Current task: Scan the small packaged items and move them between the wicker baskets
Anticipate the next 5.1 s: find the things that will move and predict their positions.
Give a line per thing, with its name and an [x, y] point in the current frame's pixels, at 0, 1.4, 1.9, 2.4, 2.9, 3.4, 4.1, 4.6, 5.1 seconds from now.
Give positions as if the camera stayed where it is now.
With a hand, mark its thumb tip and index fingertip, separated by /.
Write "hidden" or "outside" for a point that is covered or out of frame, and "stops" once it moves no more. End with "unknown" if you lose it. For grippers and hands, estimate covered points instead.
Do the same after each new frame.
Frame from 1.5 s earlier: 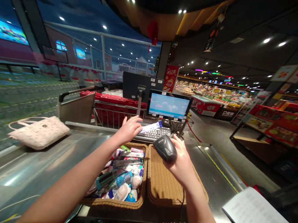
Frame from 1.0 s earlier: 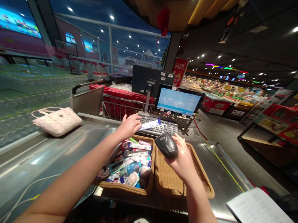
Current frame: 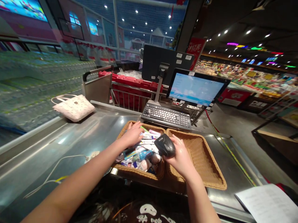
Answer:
black handheld barcode scanner: [165, 146] [229, 152] [225, 148] [226, 147] [221, 139] [204, 130] [180, 137] [176, 141] [167, 151]
yellow-orange lollipop: hidden hidden hidden [200, 164] [197, 125] [180, 118] [168, 116] [156, 124] [143, 138]
right hand: [166, 155]/[164, 145] [225, 158]/[228, 147] [221, 153]/[226, 142] [222, 153]/[227, 142] [218, 146]/[222, 134] [202, 138]/[203, 126] [180, 146]/[176, 138] [176, 150]/[174, 139] [167, 160]/[165, 149]

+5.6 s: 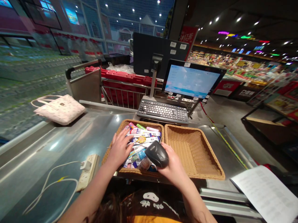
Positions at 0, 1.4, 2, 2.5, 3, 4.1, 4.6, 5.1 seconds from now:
black handheld barcode scanner: [157, 154] [120, 164] [101, 148] [113, 153] [165, 153] hidden [145, 172] [160, 157]
wicker basket of assorted sweets: [136, 149] [136, 149] [137, 147] [145, 153] [190, 157] [221, 160] stops
mostly empty wicker basket: [192, 152] [192, 152] [192, 152] [241, 163] outside [154, 158] [153, 148] [153, 148]
left hand: [132, 143]/[134, 139] [120, 163]/[123, 164] [110, 157]/[106, 157] [118, 163]/[114, 160] [166, 163]/[165, 160] unknown
right hand: [158, 164]/[154, 151] [194, 170]/[195, 164] [194, 169]/[193, 171] [235, 195]/[237, 194] [295, 201]/[295, 194] [167, 185]/[160, 182] [151, 163]/[150, 167] unknown

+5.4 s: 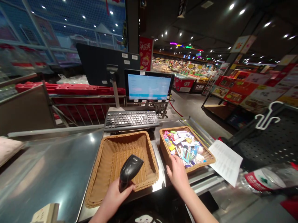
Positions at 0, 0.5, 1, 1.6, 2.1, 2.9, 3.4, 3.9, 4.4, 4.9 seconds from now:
black handheld barcode scanner: [130, 170] [127, 172] [106, 184] [99, 185] [96, 185] [113, 175] [152, 190] [150, 187] [177, 172] [208, 161]
wicker basket of assorted sweets: [186, 149] [185, 151] [174, 157] stops
mostly empty wicker basket: [123, 167] [124, 168] [114, 174] [108, 174] [104, 172] stops
left hand: [133, 185]/[133, 188] [132, 184]/[131, 190] [117, 194]/[115, 199] [109, 192]/[107, 196] [108, 192]/[106, 195] [127, 183]/[123, 191] [154, 186]/[150, 195] [153, 186]/[148, 191] [176, 183]/[179, 169] [170, 159]/[171, 158]
right hand: [171, 165]/[169, 157] [172, 168]/[165, 155] [155, 175]/[149, 162] [157, 176]/[152, 166] [137, 181]/[131, 163] [185, 168]/[183, 160] [208, 166]/[211, 171] [189, 178]/[192, 156] [164, 181]/[168, 163] [196, 163]/[199, 160]

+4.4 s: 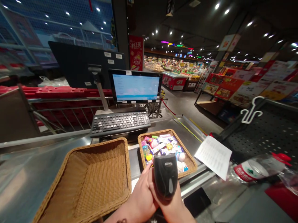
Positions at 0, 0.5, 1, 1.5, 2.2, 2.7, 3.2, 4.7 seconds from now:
black handheld barcode scanner: [165, 175] [197, 160] [192, 159] [187, 157] [167, 150] [151, 140] [143, 142] [116, 164]
yellow-orange lollipop: [169, 146] [169, 146] [169, 146] [171, 147] [156, 134] [143, 129] [134, 130] [108, 177]
left hand: [164, 188]/[167, 173] [159, 162]/[161, 161] [168, 152]/[167, 152] [165, 148]/[166, 150] [149, 141]/[150, 144] [135, 137]/[136, 141] [127, 138]/[127, 143] [101, 179]/[104, 179]
right hand: [151, 187]/[157, 167] [185, 164]/[188, 160] [184, 164]/[189, 155] [183, 162]/[188, 150] [165, 160]/[168, 142] [153, 151]/[150, 139] [146, 153]/[142, 140] [124, 173]/[117, 170]

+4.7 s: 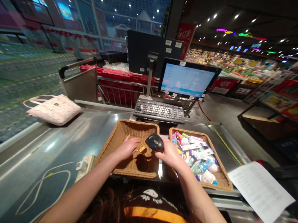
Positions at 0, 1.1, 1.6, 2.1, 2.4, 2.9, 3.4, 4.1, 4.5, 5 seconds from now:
black handheld barcode scanner: [155, 142] [157, 149] [204, 138] [214, 134] [209, 136] [212, 143] [199, 140] [189, 138] [184, 139] [177, 139]
long white and blue packet: [190, 147] [190, 147] [190, 147] [190, 147] [191, 142] [192, 130] [188, 118] [181, 116] [179, 117] [167, 115]
yellow-orange lollipop: [142, 149] [142, 162] stops
left hand: [136, 148]/[138, 150] [145, 139]/[146, 139] [187, 146]/[188, 142] [188, 147]/[189, 146] unknown
right hand: [159, 153]/[154, 147] [161, 159]/[158, 153] [200, 145]/[201, 137] [209, 140]/[213, 131] [204, 142]/[211, 131] [204, 147]/[218, 134] [196, 147]/[203, 131] [185, 146]/[190, 132] [182, 147]/[184, 133] [178, 149]/[177, 135]

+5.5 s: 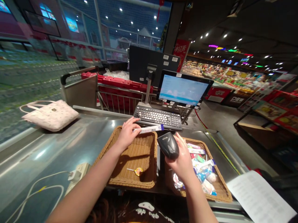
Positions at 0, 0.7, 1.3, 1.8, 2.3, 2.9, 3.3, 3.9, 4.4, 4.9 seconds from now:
black handheld barcode scanner: [168, 146] [160, 145] [150, 154] [167, 149] [204, 147] [206, 148] [201, 146] [192, 148] [186, 148] [176, 147]
long white and blue packet: [151, 129] [137, 150] [136, 163] [143, 163] stops
white and pink candy egg: [182, 149] [182, 149] [182, 149] [182, 149] [183, 149] [185, 134] [180, 125] [174, 123] [168, 124] [154, 130]
left hand: [140, 129]/[140, 131] [131, 148]/[130, 151] [131, 158]/[132, 158] [153, 148]/[156, 144] [184, 153]/[184, 145] [183, 138]/[183, 134] [178, 129]/[179, 124] [171, 128]/[172, 121] [165, 129]/[166, 122] [152, 135]/[153, 129]
right hand: [169, 155]/[168, 140] [161, 156]/[158, 143] [154, 163]/[149, 155] [169, 159]/[164, 145] [200, 153]/[205, 141] [202, 153]/[207, 141] [200, 155]/[201, 139] [193, 159]/[189, 142] [188, 160]/[182, 144] [178, 159]/[174, 144]

